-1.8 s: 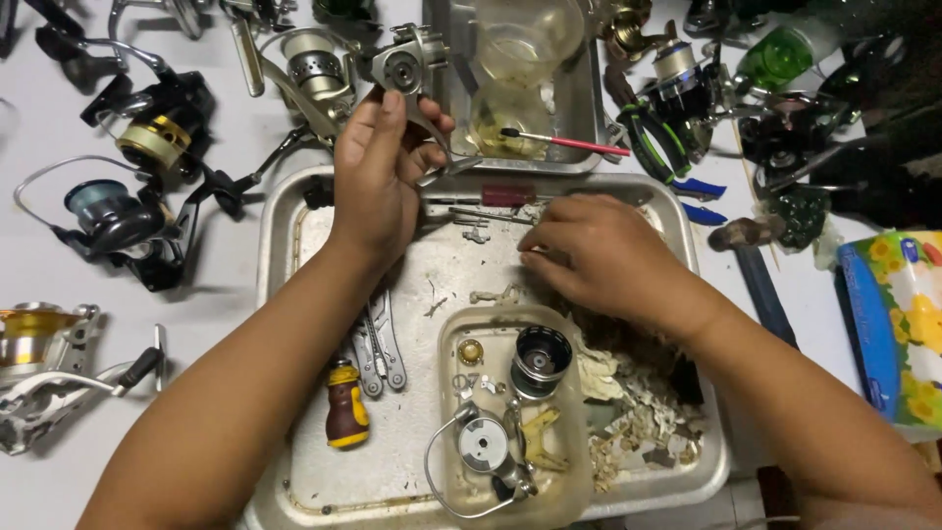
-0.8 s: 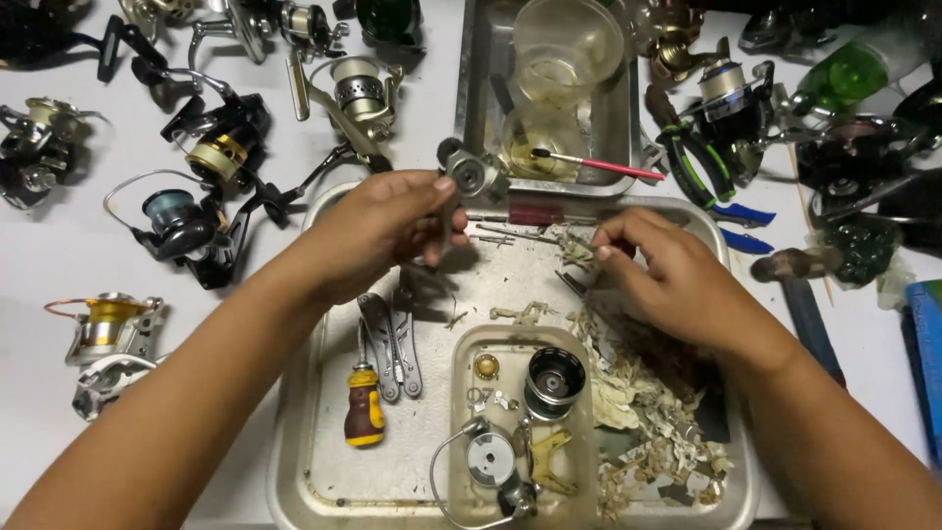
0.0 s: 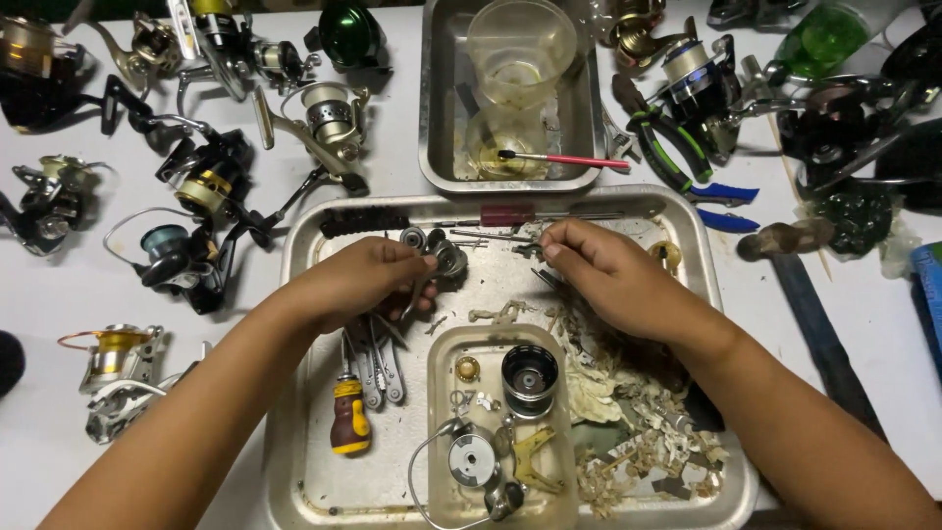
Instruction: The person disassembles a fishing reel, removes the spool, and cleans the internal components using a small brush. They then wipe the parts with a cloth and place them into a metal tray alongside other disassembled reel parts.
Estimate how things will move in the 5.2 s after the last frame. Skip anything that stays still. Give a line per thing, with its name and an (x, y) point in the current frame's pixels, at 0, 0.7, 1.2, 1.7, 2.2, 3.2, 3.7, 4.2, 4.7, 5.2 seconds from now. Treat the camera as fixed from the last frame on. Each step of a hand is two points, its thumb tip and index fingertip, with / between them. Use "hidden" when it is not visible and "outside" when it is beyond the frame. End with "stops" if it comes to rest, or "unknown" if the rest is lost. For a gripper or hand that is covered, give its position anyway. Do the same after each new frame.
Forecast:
silver reel body frame: (440, 261) (425, 259) (420, 254) (414, 248) stops
small dark metal reel part: (527, 249) (529, 254) (549, 225) (597, 219) (506, 172) (541, 221) (535, 219) (534, 215) (521, 207) (496, 182)
left hand: (436, 263)/(428, 291) (408, 270)/(408, 256) (523, 240)/(537, 209) (588, 234)/(596, 207) (501, 185)/(510, 162) (536, 241)/(545, 217) (529, 233)/(541, 208) (522, 225)/(535, 199) (510, 213)/(519, 184) (490, 195)/(490, 172)
right hand: (554, 248)/(537, 262) (553, 251)/(542, 267) (572, 237)/(558, 239) (614, 237)/(597, 237) (558, 252)/(552, 236) (547, 232)/(545, 217) (545, 233)/(542, 222) (554, 233)/(555, 228) (605, 259)/(595, 252) (674, 257)/(675, 262)

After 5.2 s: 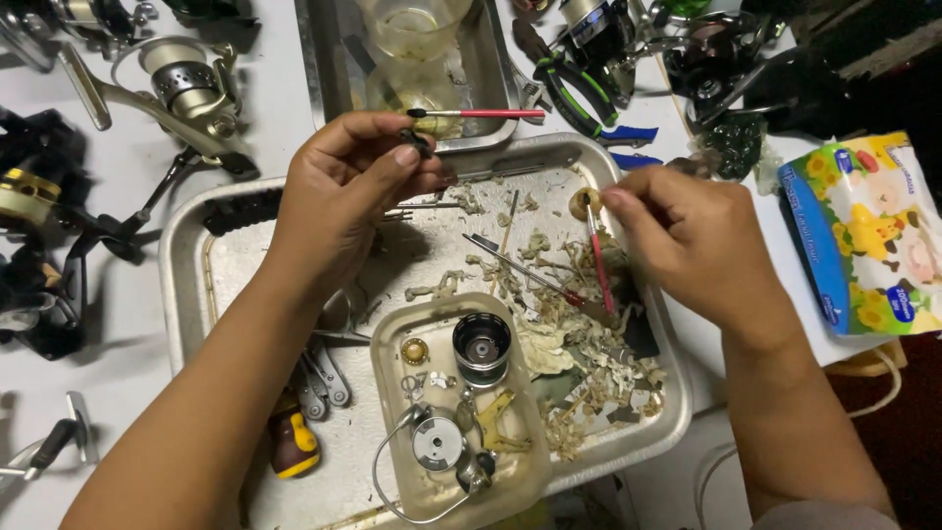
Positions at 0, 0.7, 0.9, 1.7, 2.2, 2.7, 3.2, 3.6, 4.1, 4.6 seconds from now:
small dark metal reel part: (417, 143) (419, 145) (418, 145) (409, 141) (403, 143) (415, 152) (442, 165) (466, 183) (470, 186) (472, 190)
small red-handled paintbrush: (599, 262) (599, 262) (604, 254) (643, 185) (640, 171) (656, 155) (646, 129) (597, 185) (589, 190) (587, 190)
left hand: (413, 158)/(408, 131) (414, 159)/(410, 132) (414, 161)/(410, 133) (400, 157)/(396, 129) (396, 157)/(390, 133) (408, 164)/(401, 138) (434, 181)/(437, 154) (457, 197)/(464, 169) (458, 199)/(464, 173) (462, 202)/(468, 178)
right hand: (607, 201)/(608, 206) (612, 276)/(587, 261) (612, 271)/(599, 262) (621, 193)/(623, 186) (626, 181)/(624, 169) (644, 163)/(648, 152) (642, 139)/(659, 129) (587, 196)/(598, 179) (580, 198)/(591, 185) (575, 196)/(579, 187)

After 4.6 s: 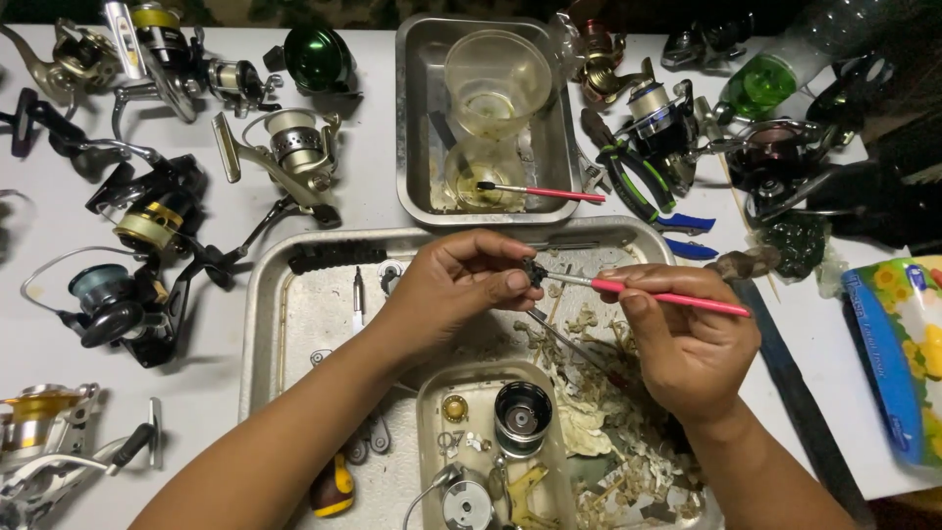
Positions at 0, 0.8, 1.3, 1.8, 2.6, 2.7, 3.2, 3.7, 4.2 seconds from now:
small red-handled paintbrush: (645, 293) (647, 315) (683, 324) (700, 326) (677, 332) (663, 330) (646, 321) (657, 296) (662, 298)
left hand: (523, 283)/(530, 260) (525, 291)/(528, 268) (524, 295)/(530, 273) (518, 291)/(522, 271) (513, 284)/(523, 265) (516, 290)/(526, 269) stops
right hand: (631, 292)/(635, 284) (626, 314)/(630, 303) (665, 319)/(672, 310) (686, 321)/(695, 311) (661, 333)/(667, 318) (642, 331)/(654, 319) (626, 320)/(633, 305) (649, 297)/(651, 284) (656, 298)/(655, 284)

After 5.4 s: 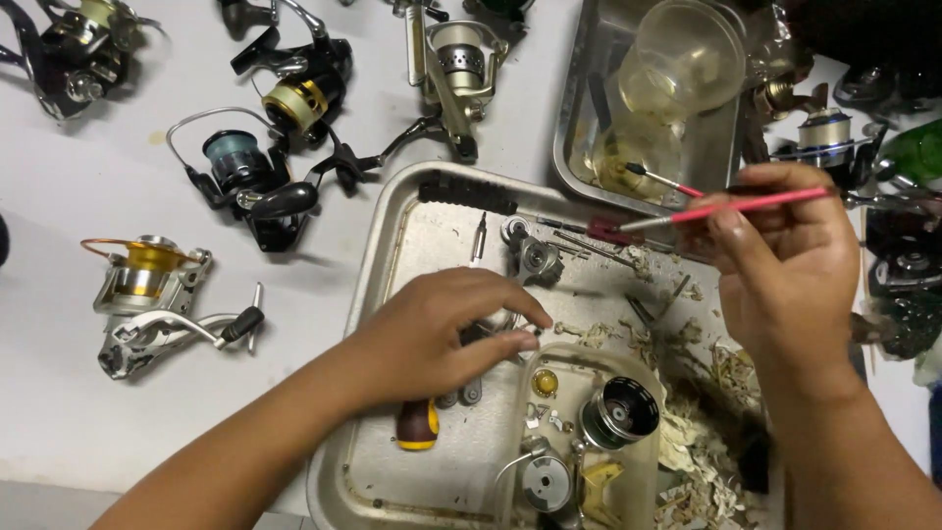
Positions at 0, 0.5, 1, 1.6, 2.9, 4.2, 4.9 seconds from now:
small dark metal reel part: (533, 331) (539, 370) (530, 357) (522, 354) (541, 367) (546, 274) (679, 314)
small red-handled paintbrush: (721, 209) (598, 161) (584, 166) (584, 174) (672, 164) (765, 383) hidden
left hand: (532, 347)/(545, 329) (529, 375)/(537, 379) (513, 363)/(543, 358) (504, 367)/(528, 355) (534, 370)/(557, 385) (543, 289)/(538, 263) (659, 307)/(640, 293)
right hand: (718, 216)/(745, 186) (596, 174)/(612, 130) (579, 177)/(600, 131) (577, 185)/(602, 144) (665, 160)/(711, 143) (774, 416)/(761, 399) (691, 328)/(709, 332)

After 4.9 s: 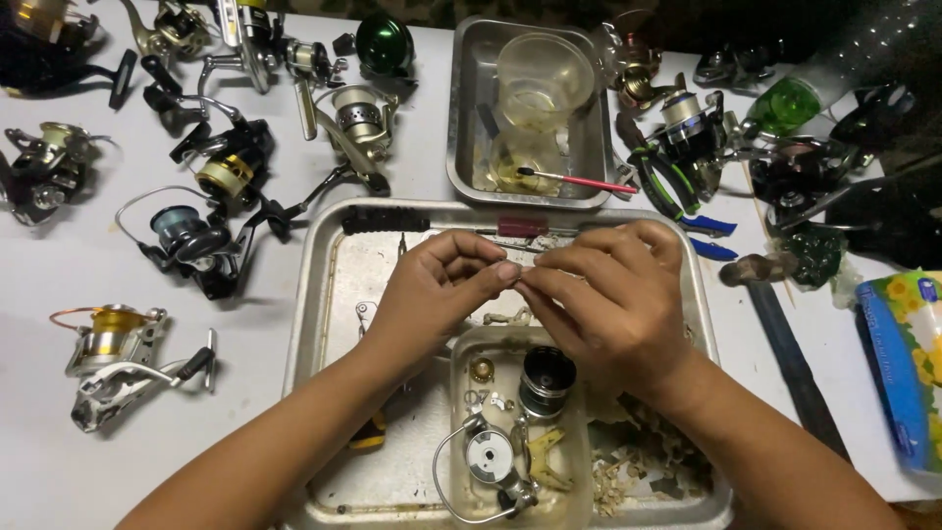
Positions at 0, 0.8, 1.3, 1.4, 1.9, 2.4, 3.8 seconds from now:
silver reel body frame: hidden hidden (453, 267) (454, 268) (455, 269) (451, 266) (502, 269)
small dark metal reel part: (521, 271) (525, 249) (573, 227) (563, 230) (562, 243) (565, 243) (537, 247)
left hand: (511, 271)/(501, 265) (530, 259)/(517, 254) (470, 294)/(436, 233) (465, 299)/(433, 242) (450, 299)/(439, 237) (434, 289)/(440, 216) (476, 260)/(515, 202)
right hand: (520, 276)/(535, 276) (515, 252)/(528, 246) (570, 229)/(568, 224) (564, 236)/(560, 224) (563, 245)/(562, 230) (569, 244)/(565, 231) (544, 261)/(544, 236)

